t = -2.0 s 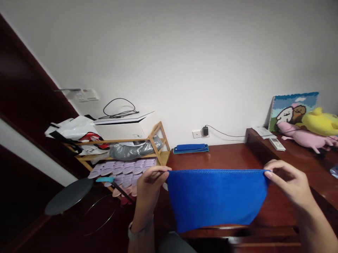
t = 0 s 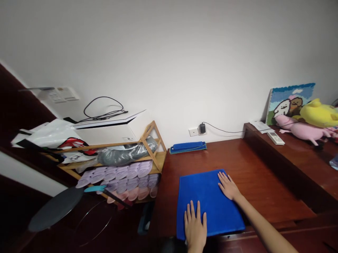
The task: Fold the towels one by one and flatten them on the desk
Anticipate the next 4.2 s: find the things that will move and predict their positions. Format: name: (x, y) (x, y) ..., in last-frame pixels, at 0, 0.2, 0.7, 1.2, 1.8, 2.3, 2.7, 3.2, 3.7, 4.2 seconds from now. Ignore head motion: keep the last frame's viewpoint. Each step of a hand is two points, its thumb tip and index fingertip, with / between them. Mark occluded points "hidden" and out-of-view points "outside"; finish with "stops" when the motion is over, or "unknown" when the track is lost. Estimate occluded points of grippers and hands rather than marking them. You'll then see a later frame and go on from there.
left hand: (201, 213)/(197, 200) (200, 211)/(196, 198) (206, 195)/(205, 184) (207, 181)/(206, 172) (188, 179)/(187, 171) (225, 182)/(221, 172) (190, 180)/(186, 173) (189, 180)/(185, 173) (221, 179)/(218, 170) (190, 180)/(186, 172)

